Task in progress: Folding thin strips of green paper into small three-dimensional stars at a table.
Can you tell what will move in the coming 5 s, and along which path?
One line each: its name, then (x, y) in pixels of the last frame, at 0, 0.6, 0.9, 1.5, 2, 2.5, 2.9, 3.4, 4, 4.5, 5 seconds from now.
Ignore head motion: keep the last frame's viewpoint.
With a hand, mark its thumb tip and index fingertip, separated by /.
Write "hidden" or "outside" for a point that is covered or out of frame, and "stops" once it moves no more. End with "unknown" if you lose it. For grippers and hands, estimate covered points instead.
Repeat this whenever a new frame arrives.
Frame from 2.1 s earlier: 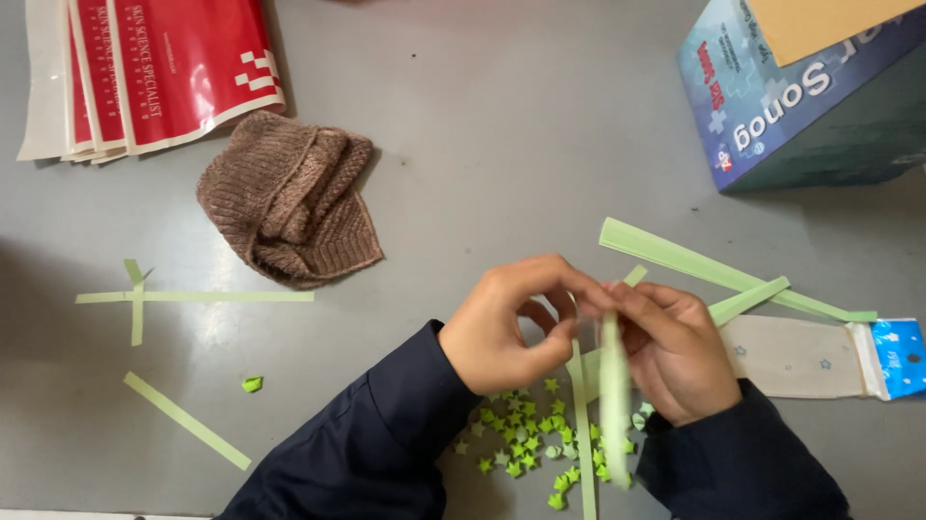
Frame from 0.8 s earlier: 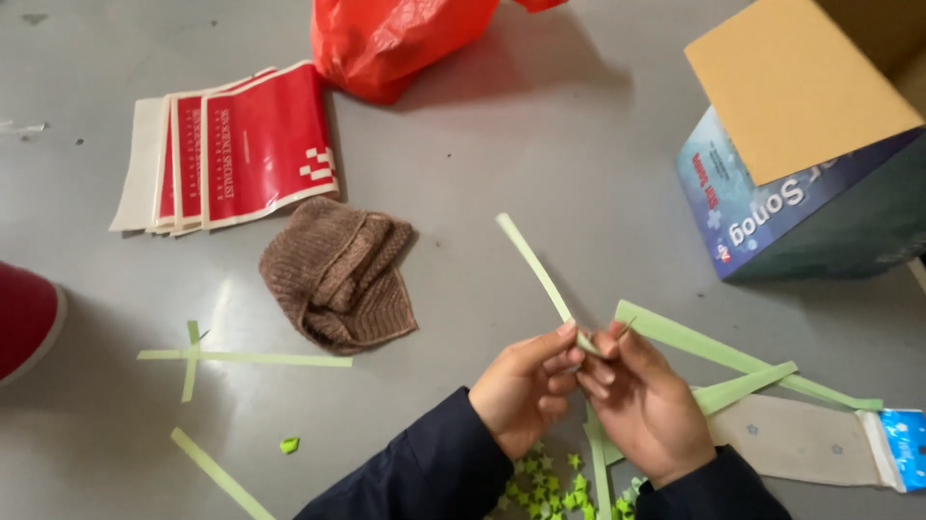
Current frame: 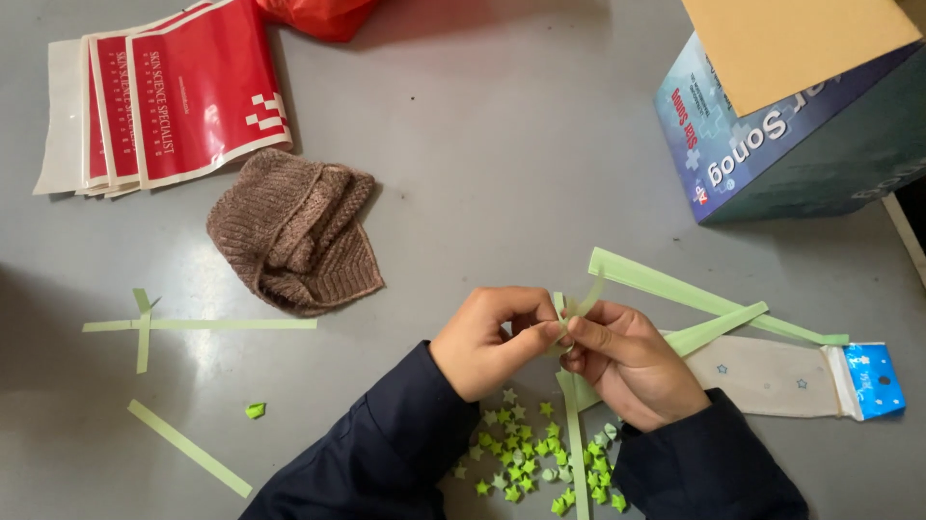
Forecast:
pale green paper strip: (579, 309) (595, 304) (594, 302) (617, 299) (628, 303) (625, 298) (617, 298) (620, 308) (622, 299) (607, 301) (601, 269)
left hand: (559, 324)/(547, 347) (559, 302)/(555, 309) (551, 288)/(548, 289) (553, 294)/(550, 285) (555, 313)/(556, 314) (551, 312)/(545, 326) (553, 315)/(549, 324) (563, 317)/(562, 327) (550, 327)/(548, 332) (550, 331)/(551, 330) (560, 345)/(562, 341)
right hand: (571, 322)/(565, 320) (564, 324)/(561, 325) (569, 311)/(569, 314) (575, 310)/(580, 307) (570, 320)/(572, 312) (567, 323)/(571, 314) (570, 324)/(572, 318) (566, 324)/(566, 319) (578, 320)/(580, 314) (578, 318)/(579, 309) (580, 312)/(584, 302)

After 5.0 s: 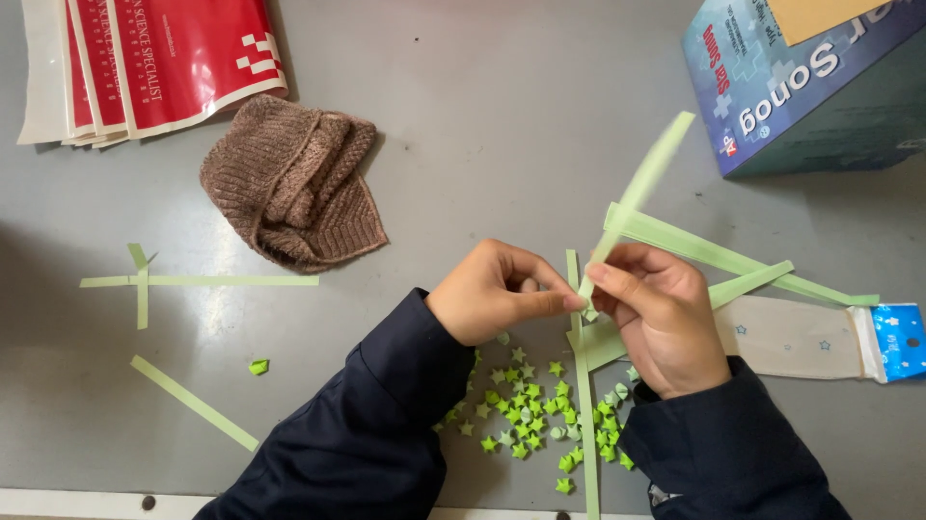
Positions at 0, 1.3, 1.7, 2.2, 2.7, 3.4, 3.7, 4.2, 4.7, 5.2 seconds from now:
pale green paper strip: (616, 224) (566, 242) (549, 238) (549, 237) (552, 234) (554, 237) (554, 238) (558, 234) (563, 238) (568, 243)
left hand: (570, 304)/(572, 300) (564, 298)/(568, 290) (554, 270)/(555, 269) (551, 263)/(550, 265) (553, 289)/(564, 243) (546, 260)/(554, 255) (552, 258)/(555, 259) (559, 264)/(559, 272) (563, 276)/(564, 283) (569, 289)/(571, 282)
right hand: (592, 270)/(596, 260) (581, 273)/(585, 258) (576, 284)/(577, 271) (569, 287)/(572, 275) (568, 283)/(573, 270) (567, 287)/(569, 274) (566, 290)/(568, 278) (577, 284)/(578, 264) (569, 290)/(578, 269) (576, 289)/(585, 276)

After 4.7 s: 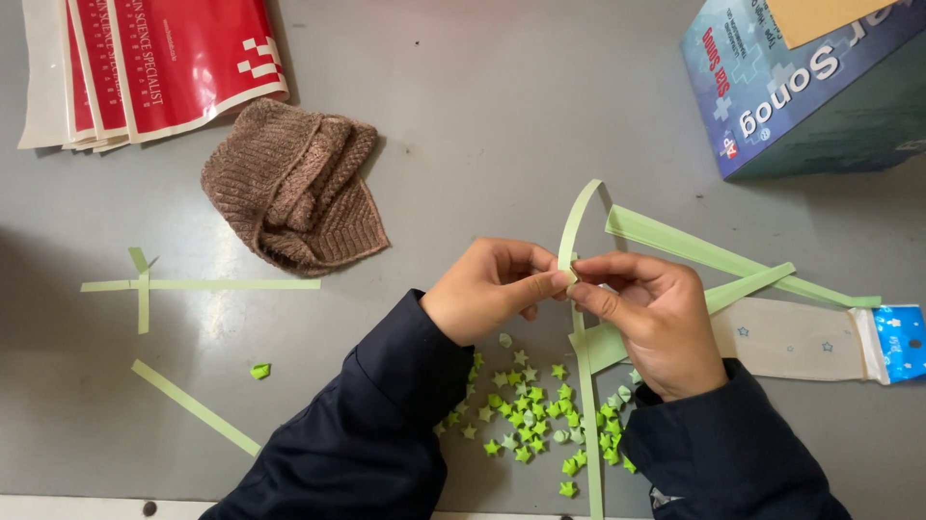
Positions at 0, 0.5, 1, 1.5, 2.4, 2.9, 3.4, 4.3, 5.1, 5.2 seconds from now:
pale green paper strip: (567, 238) (572, 244) (608, 341) (583, 311) (610, 319) (607, 319) (601, 310) (588, 285) (582, 274) (583, 270)
left hand: (568, 277)/(569, 284) (574, 290)/(575, 282) (565, 276)/(572, 268) (563, 257)/(572, 252) (579, 265)/(583, 254) (569, 251)/(571, 250) (573, 251)/(574, 250) (582, 275)/(584, 275) (576, 250)/(581, 260) (574, 251)/(580, 258)
right hand: (573, 290)/(582, 269) (580, 290)/(589, 276) (591, 280)/(590, 299) (583, 273)/(592, 266) (584, 273)/(596, 261) (581, 275)/(594, 260) (584, 273)/(590, 262) (582, 281)/(600, 278) (583, 276)/(586, 270) (585, 276)/(585, 269)

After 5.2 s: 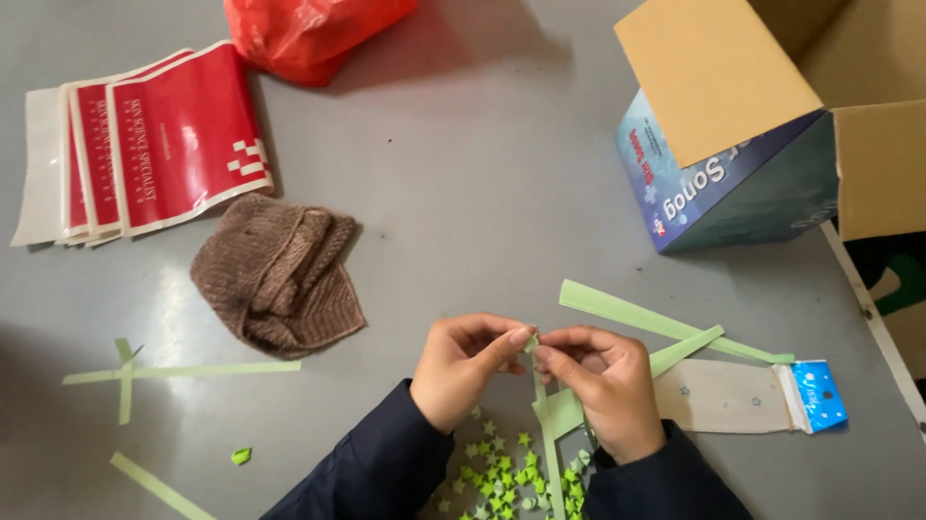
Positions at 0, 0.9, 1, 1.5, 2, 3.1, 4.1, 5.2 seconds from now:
right hand: (538, 351)/(539, 345) (542, 350)/(553, 343) (544, 347)/(558, 342) (545, 347)/(552, 337) (546, 352)/(558, 342) (542, 345)/(555, 333) stops

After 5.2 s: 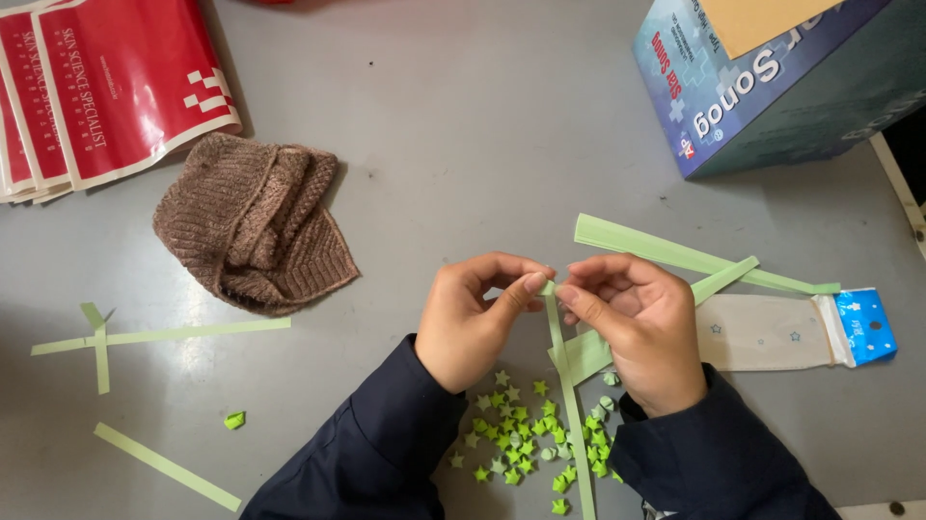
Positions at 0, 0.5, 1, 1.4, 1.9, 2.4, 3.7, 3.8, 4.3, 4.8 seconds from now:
left hand: (541, 274)/(548, 274) (556, 282)/(574, 284) (548, 270)/(552, 271) (554, 275)/(554, 274) (552, 280)/(558, 271) (547, 281)/(554, 278) (549, 274)/(557, 272) (551, 274)/(554, 270) (566, 286)/(571, 273) (557, 280)/(559, 271)

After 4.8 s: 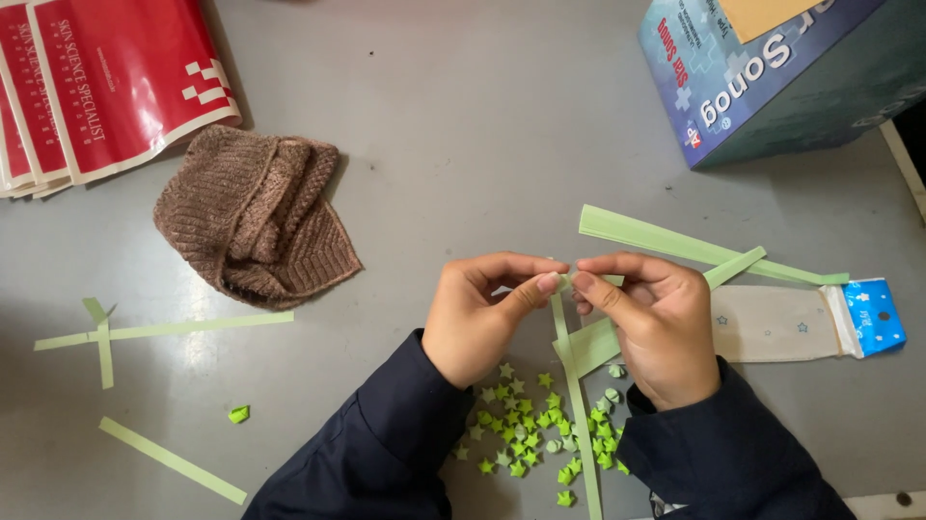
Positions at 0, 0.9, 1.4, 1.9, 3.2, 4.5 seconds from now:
left hand: (562, 273)/(564, 263) (565, 281)/(581, 269) (557, 271)/(564, 263) (569, 282)/(573, 264) (567, 283)/(590, 276) (555, 293)/(552, 281)
right hand: (576, 277)/(581, 267) (570, 284)/(591, 283) (571, 284)/(578, 274) (575, 277)/(589, 268) (573, 294)/(586, 270) (551, 296)/(563, 272)

